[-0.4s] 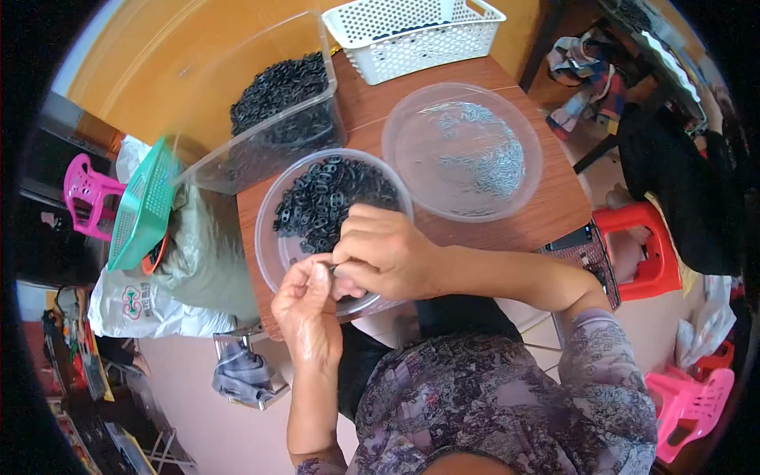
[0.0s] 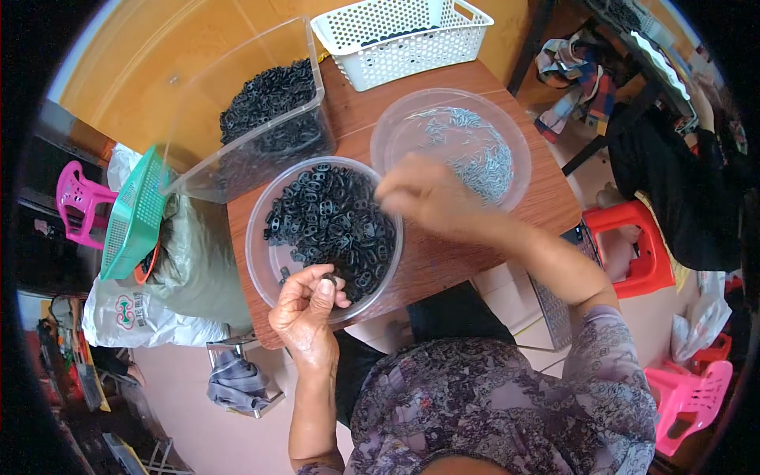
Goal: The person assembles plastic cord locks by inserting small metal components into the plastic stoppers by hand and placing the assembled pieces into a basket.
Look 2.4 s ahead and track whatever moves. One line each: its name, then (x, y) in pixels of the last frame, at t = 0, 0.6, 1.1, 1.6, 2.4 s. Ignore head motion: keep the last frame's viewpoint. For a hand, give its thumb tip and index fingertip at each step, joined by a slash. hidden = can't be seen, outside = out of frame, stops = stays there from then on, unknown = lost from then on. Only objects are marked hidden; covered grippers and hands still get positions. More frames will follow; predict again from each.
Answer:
right hand: (390, 205)/(387, 200) (431, 152)/(431, 151) (408, 170)/(407, 168) (396, 165)/(396, 162) (404, 165)/(409, 166)

